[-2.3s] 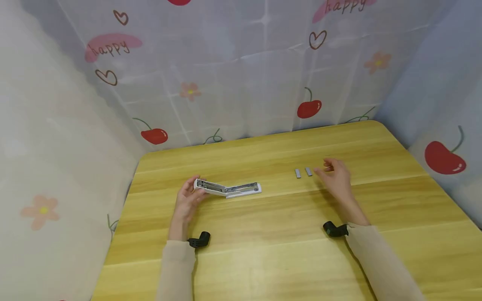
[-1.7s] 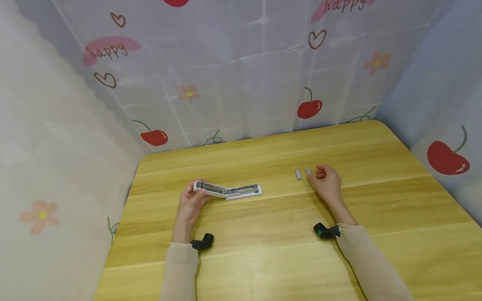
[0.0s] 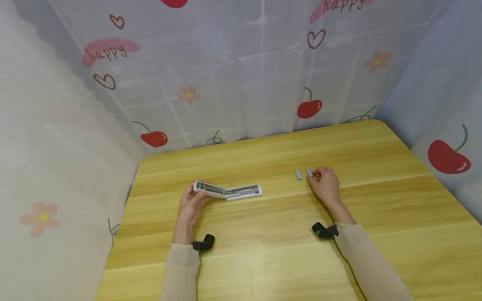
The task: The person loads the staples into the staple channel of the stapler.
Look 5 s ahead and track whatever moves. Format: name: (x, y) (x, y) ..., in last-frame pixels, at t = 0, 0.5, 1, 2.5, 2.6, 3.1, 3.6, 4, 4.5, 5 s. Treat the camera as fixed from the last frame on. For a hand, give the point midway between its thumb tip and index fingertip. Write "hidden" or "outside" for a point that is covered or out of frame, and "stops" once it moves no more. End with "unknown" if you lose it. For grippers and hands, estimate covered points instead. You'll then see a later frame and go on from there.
silver strip of staples: (310, 173) (308, 172) (308, 172) (294, 170) (291, 169) (274, 173) (253, 180) (246, 186) (245, 188) (242, 190)
right hand: (312, 176) (314, 174) (314, 174) (300, 172) (297, 172) (280, 176) (259, 182) (252, 186) (250, 188) (249, 189)

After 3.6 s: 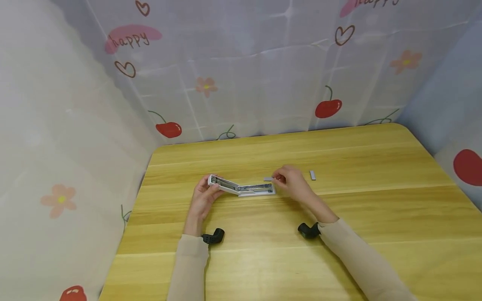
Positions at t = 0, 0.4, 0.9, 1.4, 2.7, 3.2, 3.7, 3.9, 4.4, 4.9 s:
silver strip of staples: (268, 178) (261, 184) (259, 186) (256, 187) stops
right hand: (274, 180) (267, 184) (264, 186) (263, 186) (269, 182) (295, 172) (314, 168) (318, 169) (318, 174) (315, 177)

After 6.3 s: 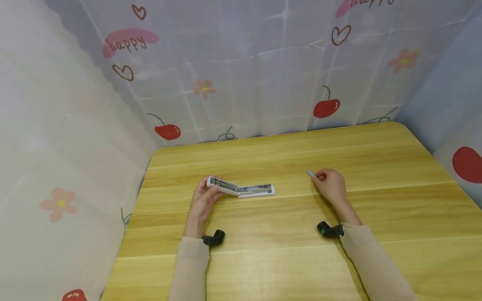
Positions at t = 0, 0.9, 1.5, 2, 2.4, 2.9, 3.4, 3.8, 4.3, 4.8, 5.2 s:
silver strip of staples: (311, 174) (310, 174) (291, 174) (276, 177) (269, 183) (267, 186) (265, 187) stops
right hand: (317, 177) (316, 176) (298, 176) (282, 179) (275, 184) (274, 187) (271, 186) (268, 187) (266, 187) (270, 184) (282, 180)

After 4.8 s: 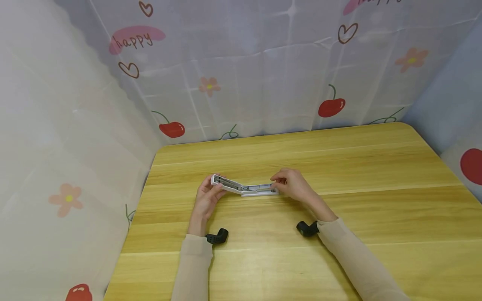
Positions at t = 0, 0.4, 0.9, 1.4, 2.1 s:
left hand: (223, 180) (225, 178) (231, 176) (230, 176) (240, 173)
right hand: (274, 183) (286, 179) (287, 184) (278, 190) (278, 190)

